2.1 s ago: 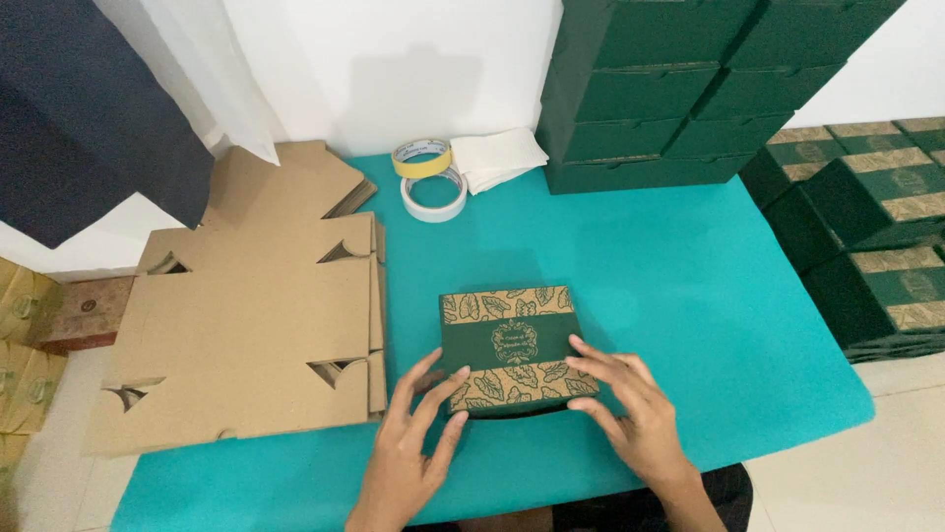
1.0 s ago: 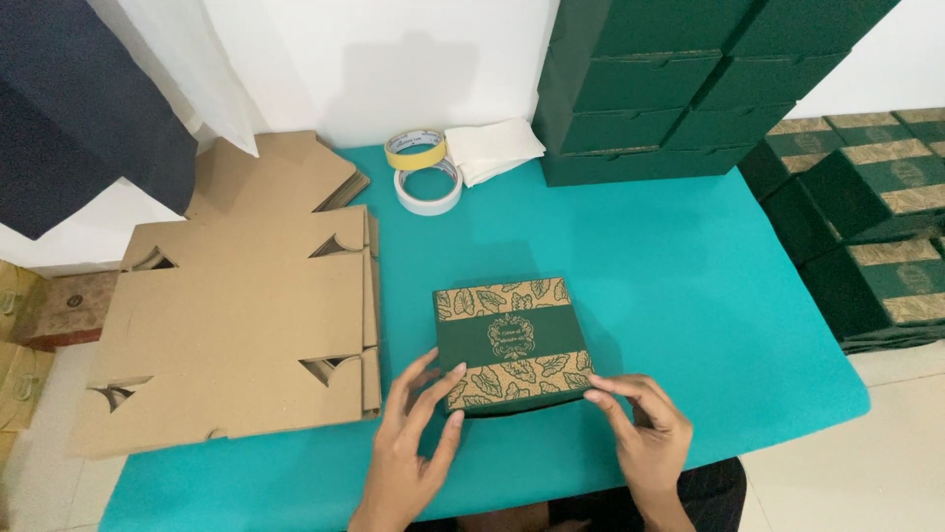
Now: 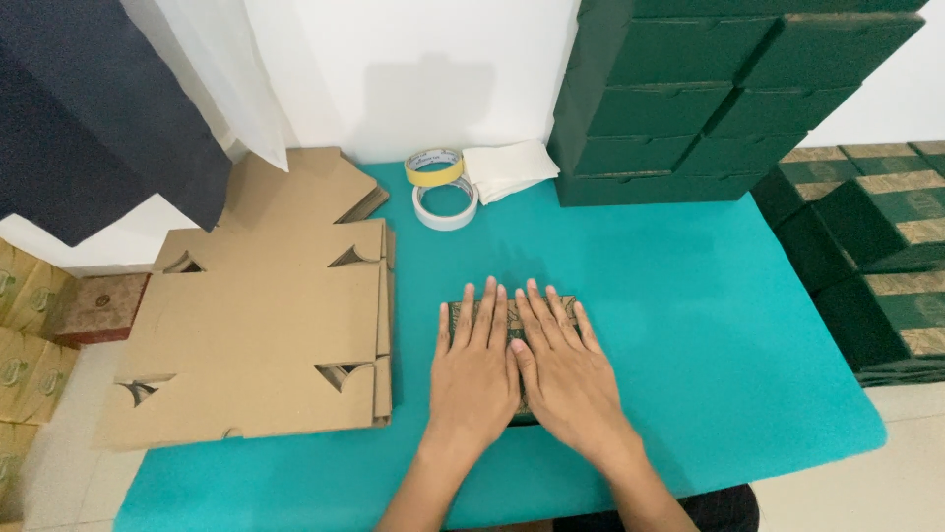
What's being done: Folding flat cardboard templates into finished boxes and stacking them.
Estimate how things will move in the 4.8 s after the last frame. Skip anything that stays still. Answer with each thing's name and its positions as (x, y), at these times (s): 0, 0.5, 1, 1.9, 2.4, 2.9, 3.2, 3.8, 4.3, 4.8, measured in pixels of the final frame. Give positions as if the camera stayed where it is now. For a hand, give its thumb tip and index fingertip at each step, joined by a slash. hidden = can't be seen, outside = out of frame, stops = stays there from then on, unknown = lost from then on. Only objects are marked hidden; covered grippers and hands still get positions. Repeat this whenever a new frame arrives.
green box with leaf-patterned lid: (515, 359) (516, 357) (531, 339) (700, 228) (698, 227) (728, 228) stops
die-cut cardboard box template: (254, 312) (254, 312) (254, 312) (254, 312) (254, 312) (254, 312) (254, 312) (278, 311) (273, 307) (283, 326)
left hand: (516, 339)/(505, 290) (488, 329)/(454, 289) (536, 430)/(489, 364) (726, 284)/(691, 230) (721, 285)/(691, 230) (690, 406)/(719, 357) (557, 527)/(589, 482) (289, 458)/(297, 389) (266, 415)/(273, 403) (120, 529)/(156, 472)
right hand: (517, 345)/(518, 294) (547, 335)/(571, 287) (623, 392)/(639, 340) (813, 240)/(819, 220) (810, 232)/(815, 216) (903, 263)/(906, 252) (601, 333)/(601, 339) (348, 454)/(336, 378) (313, 442)/(326, 376) (370, 432)/(336, 418)

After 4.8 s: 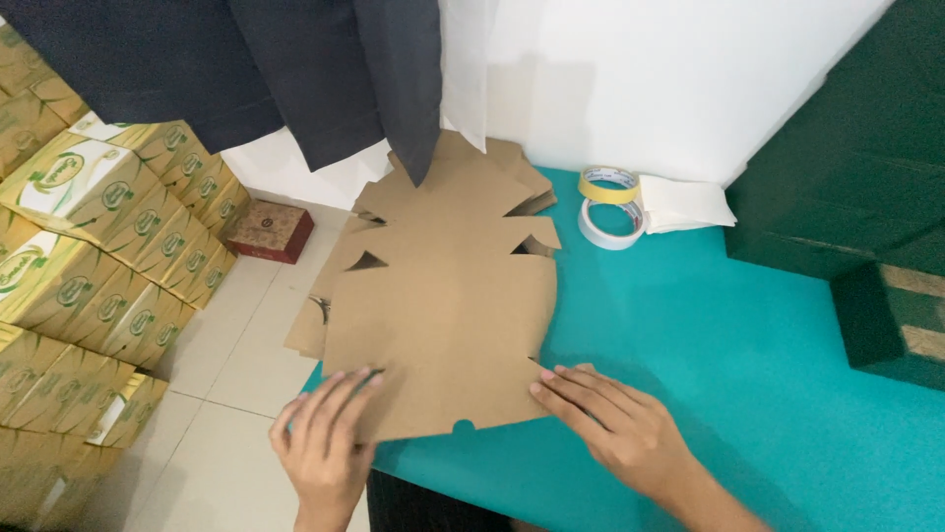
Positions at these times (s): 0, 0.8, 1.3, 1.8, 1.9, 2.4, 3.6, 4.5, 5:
die-cut cardboard box template: (447, 288) (526, 295) (691, 467) (706, 410) (703, 386) (685, 369) (680, 371) (676, 384) (690, 387)
left hand: (338, 417)/(374, 380) (454, 396)/(441, 358) (559, 456)/(588, 417) (606, 413)/(602, 388) (612, 394)/(575, 377) (609, 386)/(603, 332) (637, 448)/(661, 403) (615, 433)/(646, 410) (714, 434)/(701, 357)
right hand: (560, 409)/(536, 386) (607, 419)/(582, 389) outside outside/(931, 468) (829, 515)/(853, 447) (753, 443)/(810, 419) (676, 326)/(677, 280) (712, 350)/(745, 330) (770, 444)/(835, 427)

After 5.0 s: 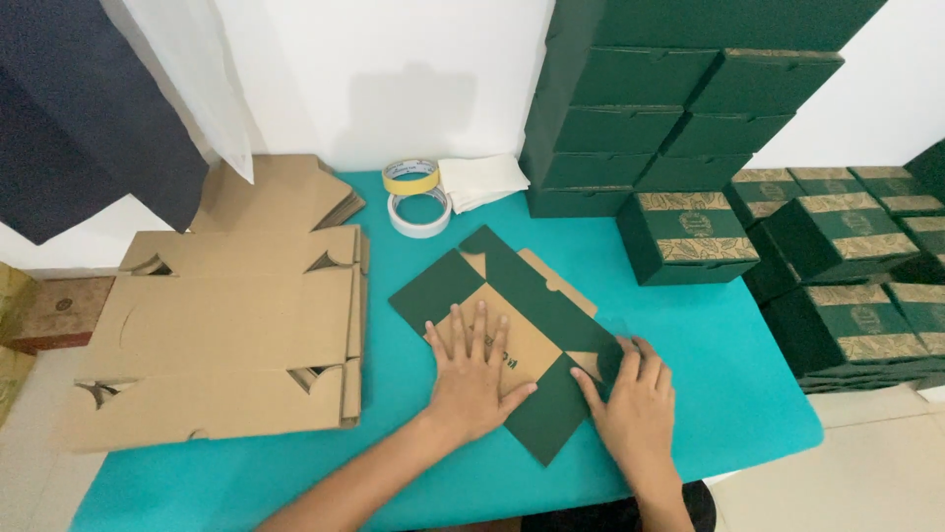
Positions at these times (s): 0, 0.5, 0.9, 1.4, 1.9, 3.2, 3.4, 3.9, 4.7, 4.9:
die-cut cardboard box template: (509, 343) (543, 356) (554, 319) (476, 337) (501, 335) (508, 332) (496, 336) (503, 337) (515, 336) (515, 337)
left hand: (532, 379)/(504, 314) (542, 393)/(547, 329) (496, 323)/(496, 284) (364, 326)/(372, 302) (448, 318)/(416, 289) (472, 506)/(455, 424) (379, 463)/(395, 417) (382, 437)/(400, 390) (408, 424)/(404, 396) (412, 391)/(387, 358)
right hand: (579, 372)/(621, 340) (634, 387)/(650, 383) (579, 402)/(607, 343) (417, 397)/(396, 344) (501, 301)/(483, 291) (491, 337)/(482, 323) (469, 385)/(465, 363) (472, 465)/(450, 374) (431, 434)/(433, 395) (421, 400)/(432, 392)

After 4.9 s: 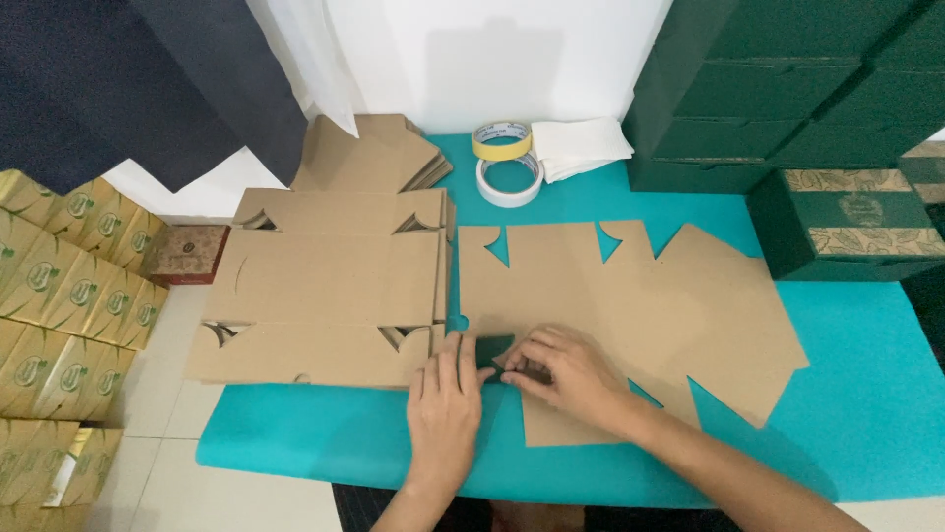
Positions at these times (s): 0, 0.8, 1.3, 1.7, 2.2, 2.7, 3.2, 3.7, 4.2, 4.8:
left hand: (493, 368)/(470, 333) (538, 433)/(488, 368) (524, 457)/(513, 410) (519, 470)/(525, 411) (556, 445)/(543, 392) (565, 423)/(554, 363) (531, 414)/(542, 367) (528, 381)/(547, 345) (594, 381)/(614, 334) (551, 410)/(573, 376)
right hand: (502, 379)/(513, 372) (509, 376)/(517, 356) (618, 422)/(624, 356) (612, 431)/(616, 359) (621, 391)/(615, 371) (595, 361)/(628, 300) (598, 369)/(643, 299) (643, 459)/(653, 355) (640, 463)/(659, 364) (648, 417)/(626, 398)

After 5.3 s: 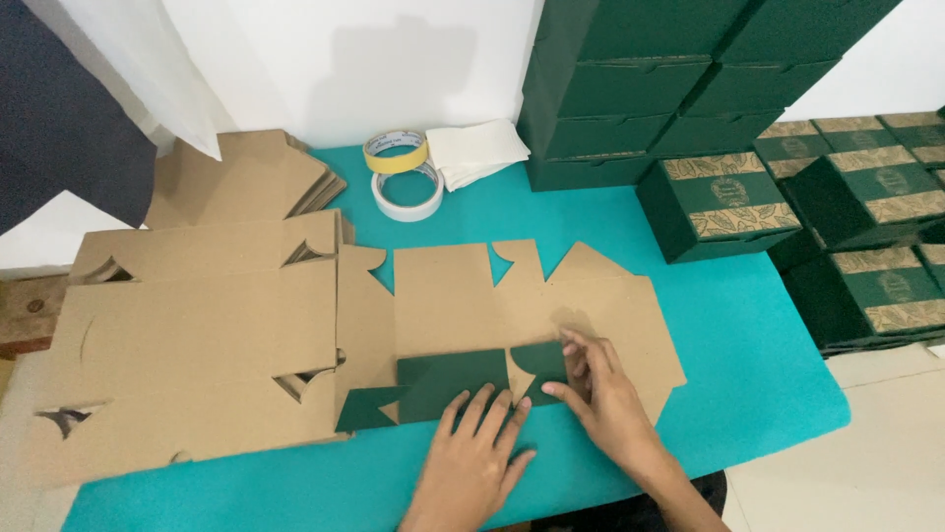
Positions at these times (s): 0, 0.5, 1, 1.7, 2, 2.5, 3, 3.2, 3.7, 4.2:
die-cut cardboard box template: (499, 331) (495, 330) (498, 333) (501, 333) (500, 330) (498, 335) (554, 370) (550, 376) (537, 376) (516, 386)
left hand: (533, 455)/(526, 404) (544, 433)/(528, 403) (555, 412)/(558, 383) (590, 441)/(586, 394) (582, 434)/(583, 394) (600, 406)/(618, 368) (517, 488)/(553, 491) (531, 515)/(539, 479) outside/(481, 421) (507, 531)/(522, 470)
right hand: (544, 390)/(565, 334) (589, 379)/(608, 331) (624, 435)/(620, 395) (616, 382)/(624, 357) (618, 379)/(669, 328) (690, 380)/(701, 347) (690, 436)/(661, 415) (602, 449)/(573, 421) (587, 470)/(557, 416) (631, 468)/(581, 400)

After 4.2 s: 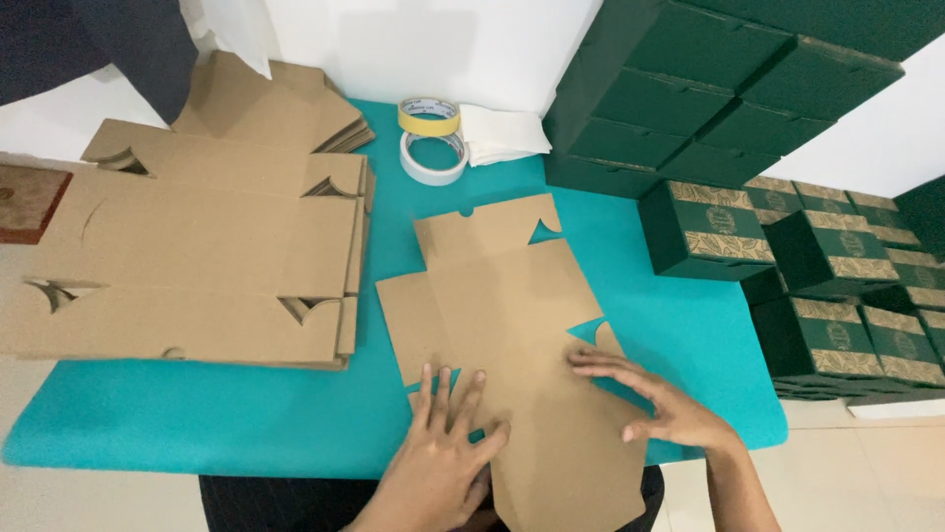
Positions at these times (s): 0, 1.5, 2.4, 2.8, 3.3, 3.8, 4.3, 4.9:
die-cut cardboard box template: (517, 347) (489, 310) (500, 312) (552, 314) (541, 288) (495, 291) stops
left hand: (483, 482)/(507, 427) (473, 403)/(491, 363) (456, 411)/(492, 379) (463, 332)/(484, 311) (554, 346)/(584, 318) (376, 395)/(379, 371) (370, 366)/(352, 368) (370, 366)/(342, 340)
right hand: (618, 426)/(575, 368) (556, 387)/(544, 336) (543, 420)/(574, 365) (483, 462)/(515, 401) (537, 396)/(537, 384) (428, 435)/(448, 353) (411, 352)/(425, 348) (384, 368)/(407, 301)

